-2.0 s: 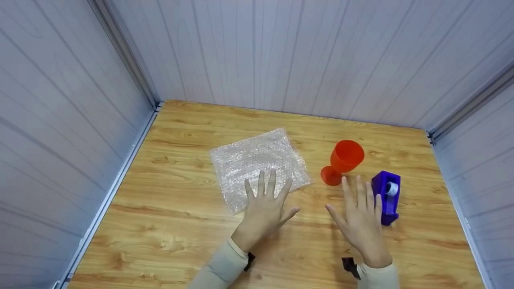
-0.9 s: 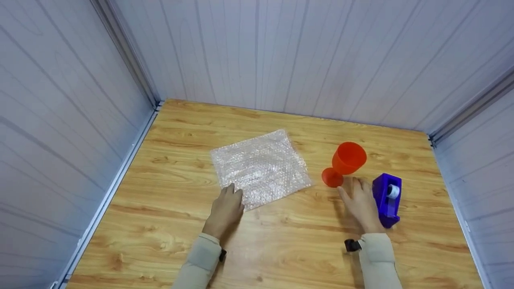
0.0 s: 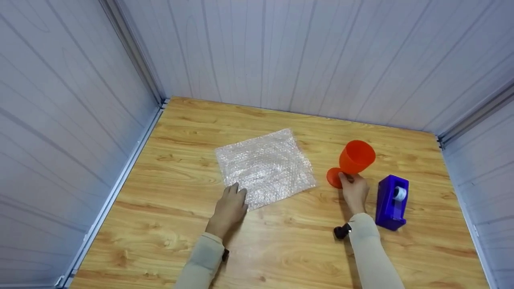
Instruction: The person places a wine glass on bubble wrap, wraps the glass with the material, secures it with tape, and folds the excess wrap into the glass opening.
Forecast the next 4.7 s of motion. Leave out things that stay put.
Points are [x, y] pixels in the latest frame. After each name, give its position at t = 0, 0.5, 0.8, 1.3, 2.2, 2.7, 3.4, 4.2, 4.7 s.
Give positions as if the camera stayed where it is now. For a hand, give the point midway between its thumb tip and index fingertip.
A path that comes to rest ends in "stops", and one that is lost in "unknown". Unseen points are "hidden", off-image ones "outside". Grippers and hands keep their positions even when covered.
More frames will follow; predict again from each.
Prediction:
clear bubble wrap sheet: [266, 169] [267, 169] [268, 168] [289, 177] [302, 182] stops
red plastic wine glass: [351, 164] [363, 164] [358, 157] [361, 168] [350, 172] [322, 161] [278, 169] [270, 177] [271, 178]
left hand: [243, 197] [243, 196] [243, 196] [258, 197] [270, 204] [261, 202] [251, 203] [252, 177] [262, 172]
right hand: [339, 172] [349, 173] [345, 168] [347, 178] [337, 183] [312, 183] [275, 189] [266, 195] [267, 195]

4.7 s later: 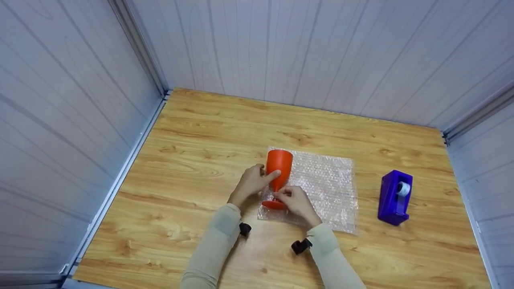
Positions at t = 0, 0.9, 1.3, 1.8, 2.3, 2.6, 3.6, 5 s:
clear bubble wrap sheet: [310, 189] [314, 188] [317, 187] [319, 186] [321, 185] [323, 184] [308, 196] [308, 193]
red plastic wine glass: [278, 178] [279, 178] [281, 179] [284, 177] [287, 177] [289, 178] [295, 178] [302, 180]
left hand: [271, 171] [273, 168] [276, 168] [276, 166] [275, 163] [276, 164] [285, 164] [296, 165]
right hand: [272, 194] [282, 175] [283, 173] [287, 173] [290, 173] [293, 173] [303, 175] [309, 178]

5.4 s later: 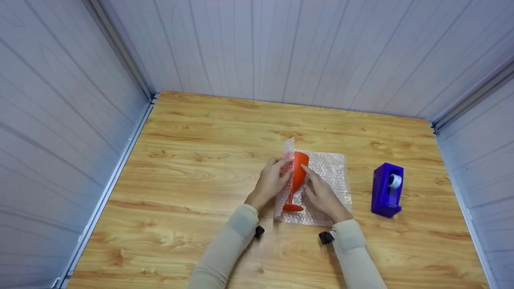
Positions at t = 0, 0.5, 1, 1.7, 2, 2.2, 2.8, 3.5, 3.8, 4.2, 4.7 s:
right hand: [300, 174] [303, 173] [301, 174] [304, 173] [305, 172] [306, 172] [306, 171] [308, 174] [311, 174] stops

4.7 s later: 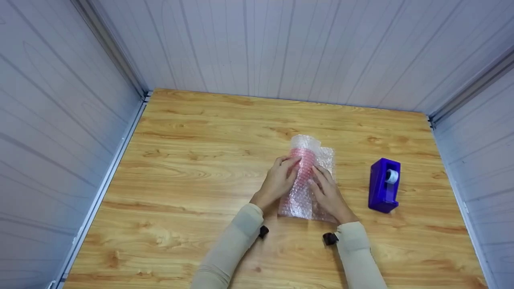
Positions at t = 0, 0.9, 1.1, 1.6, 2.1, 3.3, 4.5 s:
clear bubble wrap sheet: [303, 180] [304, 180] [305, 180] [305, 180] [307, 180] [312, 180] [319, 181]
red plastic wine glass: [303, 176] [304, 177] [305, 177] [305, 177] [307, 177] [312, 177] [318, 177]
left hand: [296, 160] [297, 161] [299, 162] [297, 162] [300, 163] [307, 166] [317, 170]
right hand: [309, 172] [311, 171] [312, 171] [311, 173] [314, 171] [318, 174] [322, 177]

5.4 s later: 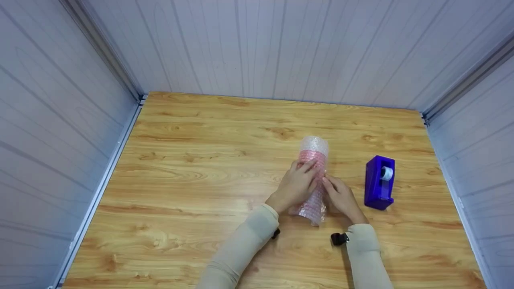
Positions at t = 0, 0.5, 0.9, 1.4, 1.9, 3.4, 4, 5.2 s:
clear bubble wrap sheet: [316, 181] [317, 181] [316, 182] [308, 183] [301, 189] [296, 194] stops
red plastic wine glass: [315, 177] [315, 178] [314, 178] [306, 179] [301, 185] [296, 189] stops
left hand: [317, 171] [318, 171] [314, 170] [304, 170] [294, 175] stops
right hand: [321, 176] [321, 176] [323, 173] [318, 172] [313, 177] [299, 186] [298, 188] [356, 184]

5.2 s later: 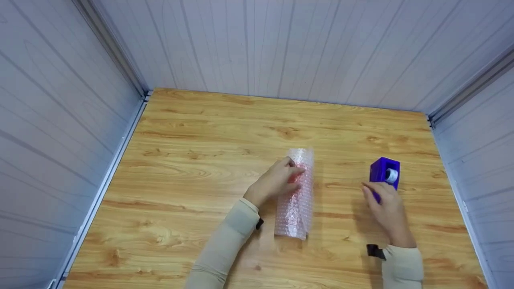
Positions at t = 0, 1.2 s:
right hand: [361, 185] [390, 193]

